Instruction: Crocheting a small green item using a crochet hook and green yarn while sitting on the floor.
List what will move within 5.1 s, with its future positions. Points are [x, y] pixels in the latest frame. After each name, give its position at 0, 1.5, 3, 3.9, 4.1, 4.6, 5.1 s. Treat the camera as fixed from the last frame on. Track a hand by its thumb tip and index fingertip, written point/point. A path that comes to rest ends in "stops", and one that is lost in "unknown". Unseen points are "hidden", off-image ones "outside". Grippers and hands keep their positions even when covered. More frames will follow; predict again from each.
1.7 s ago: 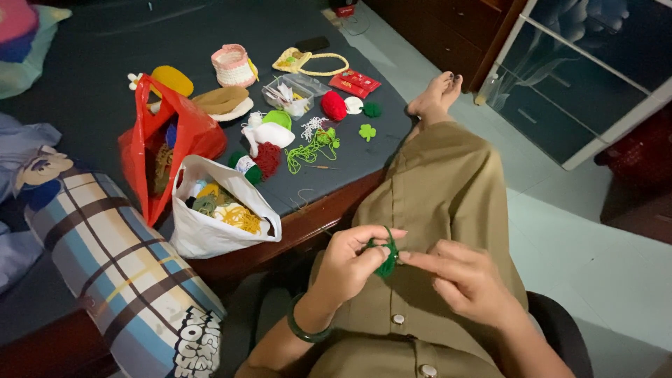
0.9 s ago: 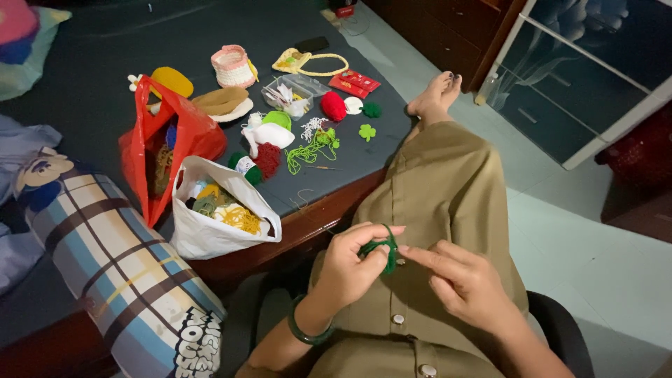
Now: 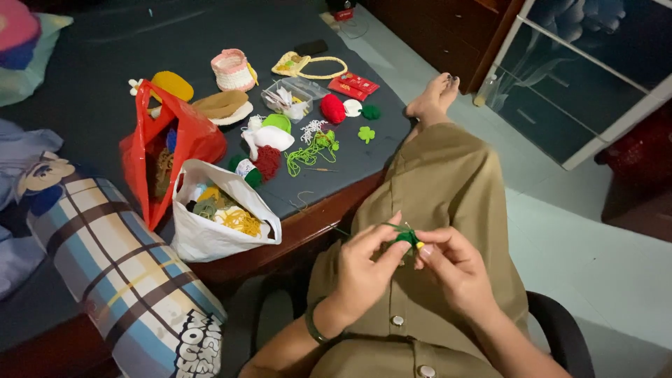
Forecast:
small dark green crochet piece: [405, 240] [397, 245] [393, 253] [397, 251] [397, 251] [404, 257] [402, 259]
yellow-handled crochet hook: [419, 245] [425, 248] hidden hidden hidden [428, 256] hidden
left hand: [402, 248]/[402, 240] [392, 246]/[400, 230] [389, 252]/[398, 231] [390, 246]/[396, 217] [388, 248]/[397, 219] [394, 262]/[400, 220] [394, 258]/[400, 225]
right hand: [426, 252]/[418, 238] [432, 258]/[413, 239] [445, 277]/[410, 252] [445, 273]/[412, 248] [441, 266]/[415, 248] [437, 266]/[417, 251] [452, 282]/[413, 257]

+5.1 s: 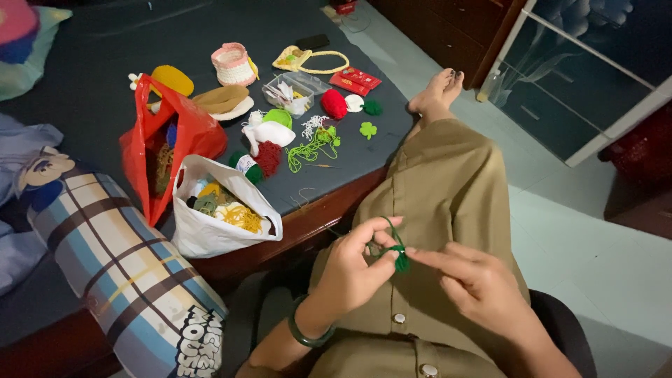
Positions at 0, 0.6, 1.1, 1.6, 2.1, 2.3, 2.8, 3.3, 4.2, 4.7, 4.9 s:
small dark green crochet piece: [400, 258] [407, 239] [402, 240] [409, 229] [403, 241] [393, 237] [406, 252] [397, 253] [398, 251] [392, 251] [392, 251]
left hand: [392, 258]/[399, 224] [401, 243]/[406, 225] [392, 253]/[391, 218] [399, 238]/[400, 221] [396, 248]/[378, 206] [385, 241]/[374, 210] [397, 252]/[400, 214] [396, 255]/[406, 223] [391, 250]/[392, 220] stops
right hand: [451, 281]/[412, 256] [439, 266]/[416, 237] [439, 264]/[415, 237] [427, 263]/[412, 240] [427, 266]/[410, 239] [430, 260]/[402, 232] [431, 262]/[413, 231] [429, 265]/[405, 249] [430, 255]/[448, 227] [432, 267]/[425, 252] [429, 261]/[427, 253]

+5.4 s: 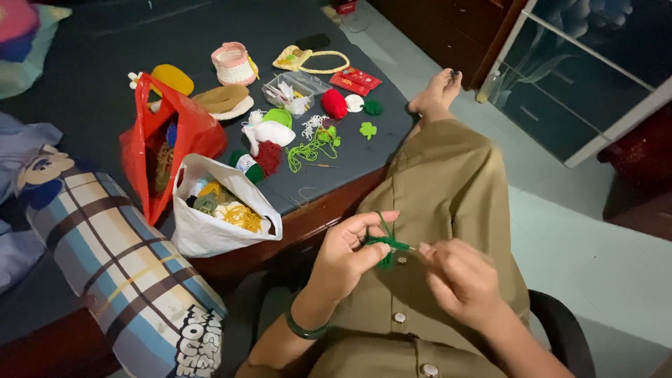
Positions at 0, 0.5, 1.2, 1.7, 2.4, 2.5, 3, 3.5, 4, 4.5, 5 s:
small dark green crochet piece: [387, 250] [402, 253] [392, 255] [399, 250] [385, 250] [385, 250] [384, 248] [390, 250] [395, 255] [398, 256] [402, 253]
yellow-handled crochet hook: [417, 250] [424, 256] [414, 258] [426, 247] [426, 254] [427, 255] [429, 258] [423, 257] stops
left hand: [383, 252]/[391, 224] [394, 259]/[403, 226] [395, 256]/[412, 230] [392, 252]/[396, 225] [386, 254]/[400, 223] [386, 254]/[400, 225] [384, 252]/[400, 232] [391, 253]/[403, 232] [392, 247]/[399, 242] [394, 246]/[401, 244] [399, 253]/[403, 238]
right hand: [429, 269]/[428, 263] [431, 263]/[414, 235] [421, 264]/[407, 252] [426, 256]/[441, 231] [426, 265]/[439, 235] [427, 264]/[440, 235] [428, 268]/[432, 235] [429, 268]/[413, 246] [434, 274]/[409, 245] [428, 269]/[411, 247] [430, 263]/[417, 236]

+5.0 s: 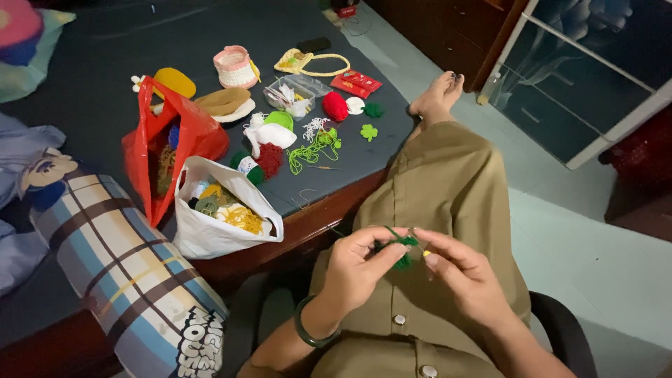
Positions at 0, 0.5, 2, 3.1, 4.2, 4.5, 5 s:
yellow-handled crochet hook: [426, 253] [422, 254] [417, 267] [423, 251] [426, 245] [416, 244] [417, 250]
left hand: [400, 253]/[404, 238] [399, 250]/[404, 231] [397, 248]/[397, 247] [402, 258]/[407, 228] [392, 247]/[391, 213] [386, 247]/[390, 212] [386, 251]/[394, 217]
right hand: [431, 263]/[418, 236] [431, 259]/[413, 239] [426, 269]/[410, 248] [429, 257]/[411, 239] [426, 253]/[443, 228] [428, 259]/[424, 246] [428, 264]/[424, 254]

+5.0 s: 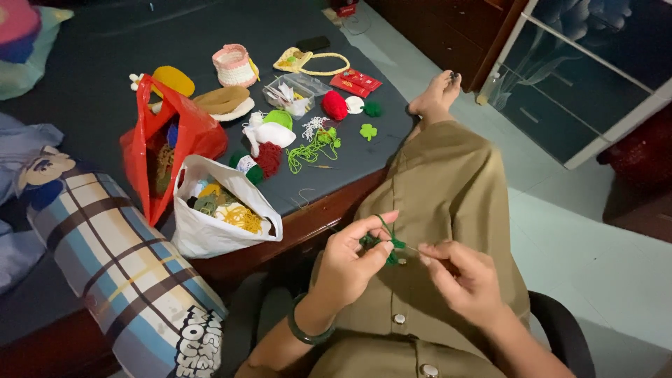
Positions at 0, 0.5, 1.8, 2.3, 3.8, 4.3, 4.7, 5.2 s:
left hand: [386, 251]/[394, 217] [394, 253]/[405, 225] [393, 252]/[393, 249] [390, 252]/[389, 252] [394, 245]/[394, 212] [389, 247]/[397, 220] [382, 247]/[394, 237] [393, 251]/[403, 241]
right hand: [428, 264]/[424, 253] [427, 265]/[408, 243] [428, 253]/[447, 226] [429, 264]/[441, 229] [420, 254]/[425, 228] [428, 259]/[421, 246] [426, 265]/[422, 253] [426, 265]/[407, 240]

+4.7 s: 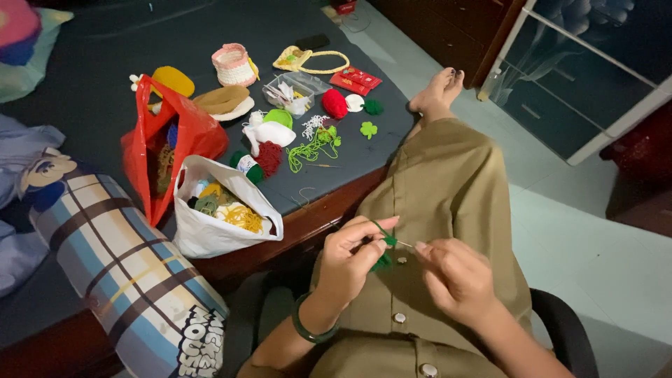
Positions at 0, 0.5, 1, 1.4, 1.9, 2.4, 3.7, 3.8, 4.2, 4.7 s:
small dark green crochet piece: [384, 253] [395, 255] [399, 252] [395, 259] [394, 255] [382, 257] [406, 250] [399, 255] [405, 234] [388, 250]
yellow-handled crochet hook: [412, 247] [417, 256] [421, 252] [418, 253] [426, 242] [424, 248] [422, 247] [421, 247] [417, 242] [423, 241]
left hand: [381, 246]/[393, 235] [392, 250]/[402, 240] [398, 247]/[405, 221] [394, 252]/[408, 224] [394, 249]/[394, 244] [384, 249]/[388, 247] [401, 249]/[409, 216] [400, 247]/[407, 216] [402, 240]/[402, 229] [393, 243]/[394, 214]
right hand: [426, 263]/[421, 251] [426, 263]/[407, 239] [430, 258]/[408, 238] [425, 258]/[407, 244] [424, 252]/[439, 220] [427, 254]/[444, 224] [432, 250]/[415, 234] [429, 252]/[413, 238] [425, 245]/[418, 236] [423, 249]/[434, 221]

